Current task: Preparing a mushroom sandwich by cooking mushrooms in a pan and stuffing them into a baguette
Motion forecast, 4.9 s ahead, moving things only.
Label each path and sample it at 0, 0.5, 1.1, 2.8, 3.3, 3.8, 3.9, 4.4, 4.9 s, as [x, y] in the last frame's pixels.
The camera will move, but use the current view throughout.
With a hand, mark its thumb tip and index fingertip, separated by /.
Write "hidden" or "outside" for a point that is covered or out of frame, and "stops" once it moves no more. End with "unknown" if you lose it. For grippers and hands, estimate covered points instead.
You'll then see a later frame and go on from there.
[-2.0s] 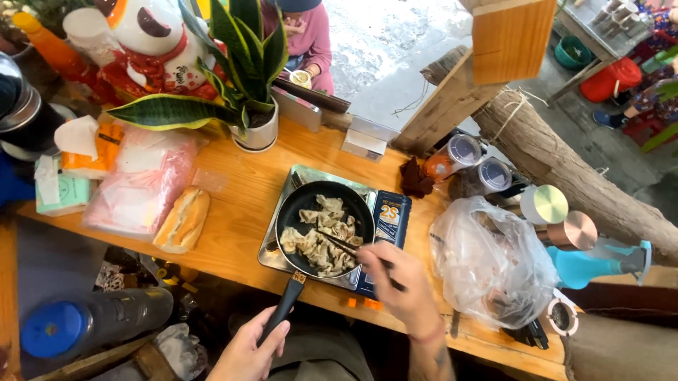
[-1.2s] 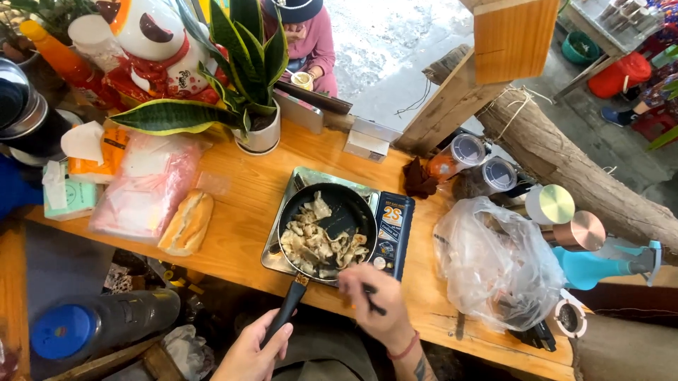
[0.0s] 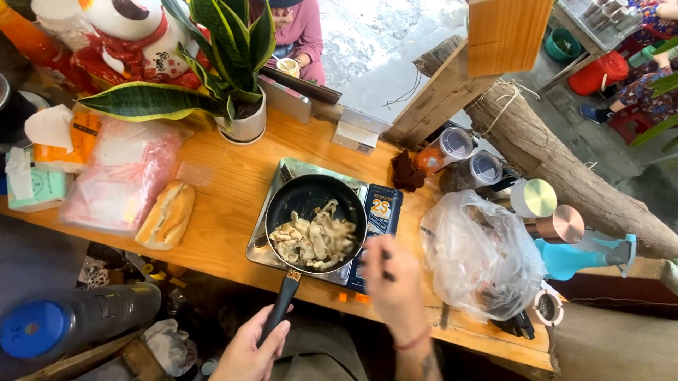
black frying pan: [316, 224] [316, 225] [310, 232] hidden hidden hidden [251, 225] [301, 211] [309, 207]
pair of black chopsticks: [366, 257] [352, 263] [400, 259] [448, 329] [448, 329] [448, 329] [448, 329] [436, 331] [424, 333]
pile of sliced mushrooms: [314, 237] [303, 227] [305, 233] hidden hidden hidden [257, 215] [303, 204] [311, 198]
right hand: [371, 245]/[362, 252] [353, 251]/[341, 255] [446, 259]/[421, 261] [350, 303]/[371, 312] [363, 309]/[358, 321] [354, 323]/[358, 332] [353, 324]/[367, 344] [334, 339]/[354, 359] [470, 348]/[454, 344]

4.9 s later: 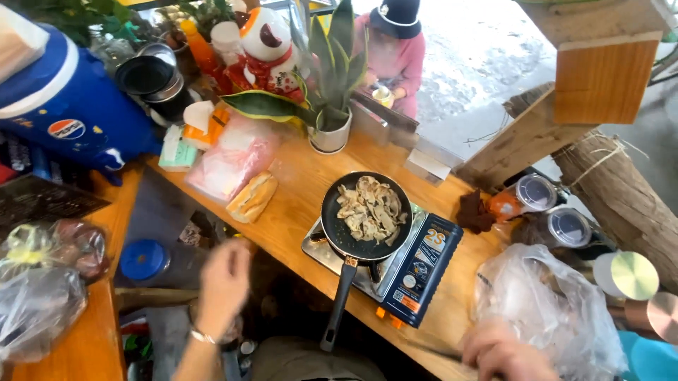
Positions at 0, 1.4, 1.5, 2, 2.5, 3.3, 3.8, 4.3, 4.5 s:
pair of black chopsticks: [450, 356] [357, 268] [332, 254] [302, 270] [296, 272] [316, 263] [401, 265] [394, 238] [404, 241]
small baguette: [252, 197] [273, 212] [276, 218] [276, 230] [265, 245] [264, 239] [252, 233] stops
left hand: [245, 254]/[251, 248] [276, 229]/[270, 199] [277, 234]/[271, 202] [273, 251]/[265, 222] [261, 233]/[269, 221] [254, 214]/[253, 231] [258, 209]/[251, 209] [261, 215]/[254, 214] [262, 213]/[252, 211]
right hand: [492, 374]/[478, 371] [360, 246]/[342, 243] [347, 245]/[332, 243] [289, 272]/[287, 262] [287, 262]/[281, 259] [319, 244]/[306, 251] [404, 240]/[386, 242] [421, 227]/[400, 231] [431, 234]/[411, 236]

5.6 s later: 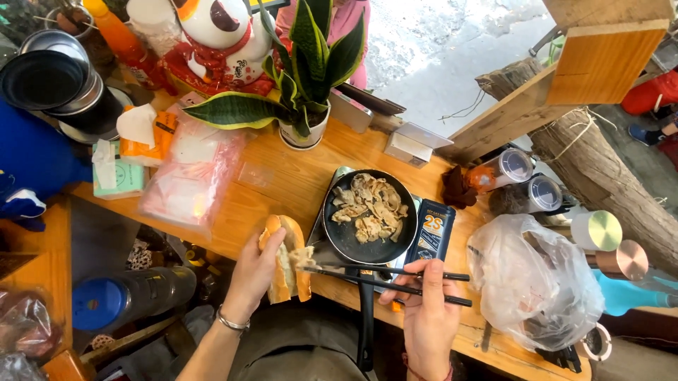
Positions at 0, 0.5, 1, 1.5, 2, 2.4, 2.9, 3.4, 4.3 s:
pair of black chopsticks: [390, 279] [368, 278] [345, 270] [336, 280] [416, 280] [386, 248] [346, 306] [336, 316] [399, 256]
small baguette: [285, 259] [284, 266] [301, 275] [288, 270] [279, 267] [278, 267] [282, 269] [285, 271] [281, 263]
left hand: [283, 229]/[290, 232] [277, 236]/[287, 243] [283, 250]/[295, 252] [271, 245]/[282, 246] [264, 244]/[276, 245] [264, 243]/[271, 239] [269, 243]/[276, 240] [269, 246]/[276, 248] [263, 242]/[269, 239]
right hand: [436, 262]/[407, 272] [401, 262]/[374, 271] [364, 262]/[345, 266] [352, 283]/[337, 278] [418, 259]/[391, 262] [391, 240]/[377, 243] [353, 312]/[339, 307] [322, 321]/[317, 311] [413, 257]/[400, 255]

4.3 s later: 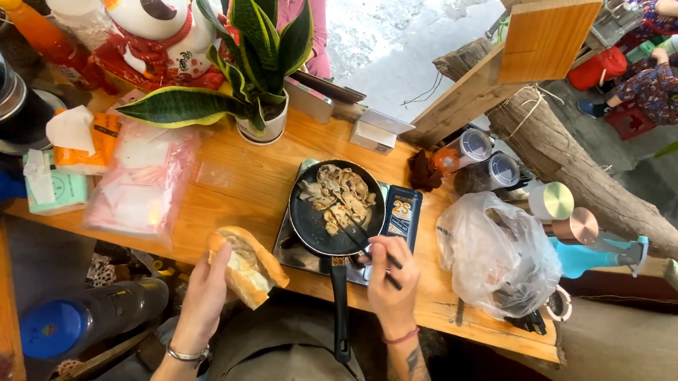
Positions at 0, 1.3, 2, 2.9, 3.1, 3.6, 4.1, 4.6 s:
pair of black chopsticks: [368, 246] [310, 300] [397, 249] [344, 280] [320, 285] [314, 288] [380, 262] [385, 260]
left hand: [226, 246]/[234, 242] [224, 243]/[235, 238] [211, 244]/[222, 245] [228, 243]/[241, 245] [225, 244]/[239, 244] [209, 241]/[225, 242] [210, 243]/[223, 244] [216, 245]/[225, 242]
right hand: [380, 246]/[369, 245] [320, 299]/[309, 297] [411, 237]/[395, 235] [373, 265]/[349, 271] [342, 274]/[321, 279] [331, 292]/[316, 282] [400, 250]/[381, 252] [412, 253]/[391, 255]

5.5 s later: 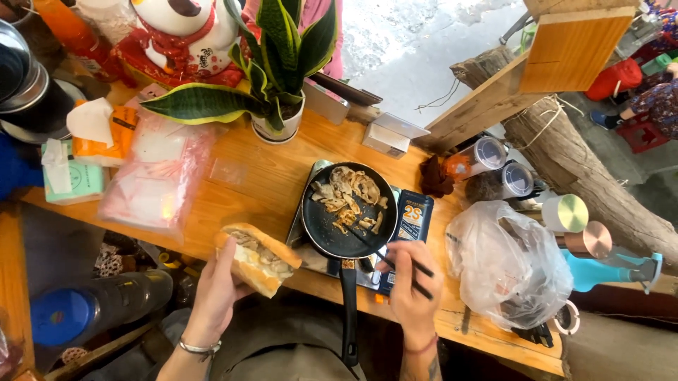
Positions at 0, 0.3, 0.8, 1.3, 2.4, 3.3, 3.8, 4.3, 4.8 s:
pair of black chopsticks: [389, 260] [384, 247] [393, 268] [322, 299] [364, 220] [308, 282] [320, 290] [375, 283] [374, 205]
small baguette: [257, 258] [257, 260] [263, 258] [273, 268] [265, 268] [277, 264] [278, 267] [273, 266] [265, 270]
left hand: [230, 241]/[241, 238] [228, 242]/[240, 241] [237, 240]/[248, 240] [247, 243]/[266, 247] [239, 247]/[253, 247] [245, 251]/[255, 242] [243, 250]/[260, 245] [238, 249]/[256, 245] [229, 254]/[244, 246]
right hand: [402, 255]/[385, 253] [398, 244]/[381, 244] [411, 262]/[388, 264] [333, 300]/[319, 297] [381, 217]/[365, 220] [317, 281]/[308, 282] [335, 292]/[319, 290] [377, 265]/[353, 269] [394, 194]/[378, 196]

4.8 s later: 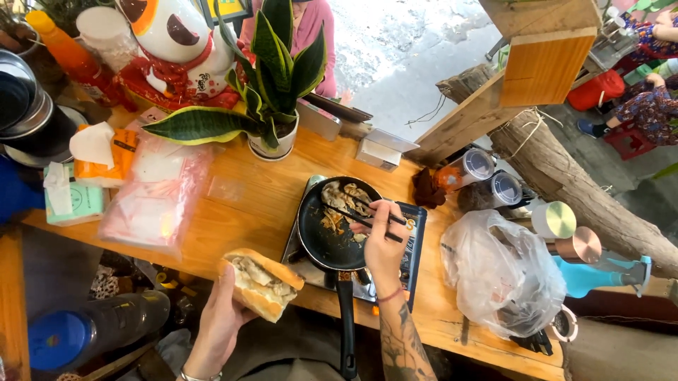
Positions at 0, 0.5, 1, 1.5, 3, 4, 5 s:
pair of black chopsticks: [366, 217] [375, 230] [378, 289] [323, 287] [318, 296] [384, 309] [422, 285]
small baguette: [262, 284] [264, 280] [268, 272] [270, 279] [275, 291] [266, 287] [265, 273]
left hand: [226, 269]/[240, 261] [232, 266]/[242, 257] [236, 259]/[248, 250] [237, 264]/[254, 255] [244, 280]/[247, 266] [228, 276]/[241, 260] [239, 275]/[239, 259]
right hand: [384, 205]/[369, 208] [399, 222]/[381, 225] [399, 268]/[375, 272] [345, 278]/[323, 282] [346, 291]/[326, 291] [389, 291]/[364, 296] [440, 271]/[416, 267]

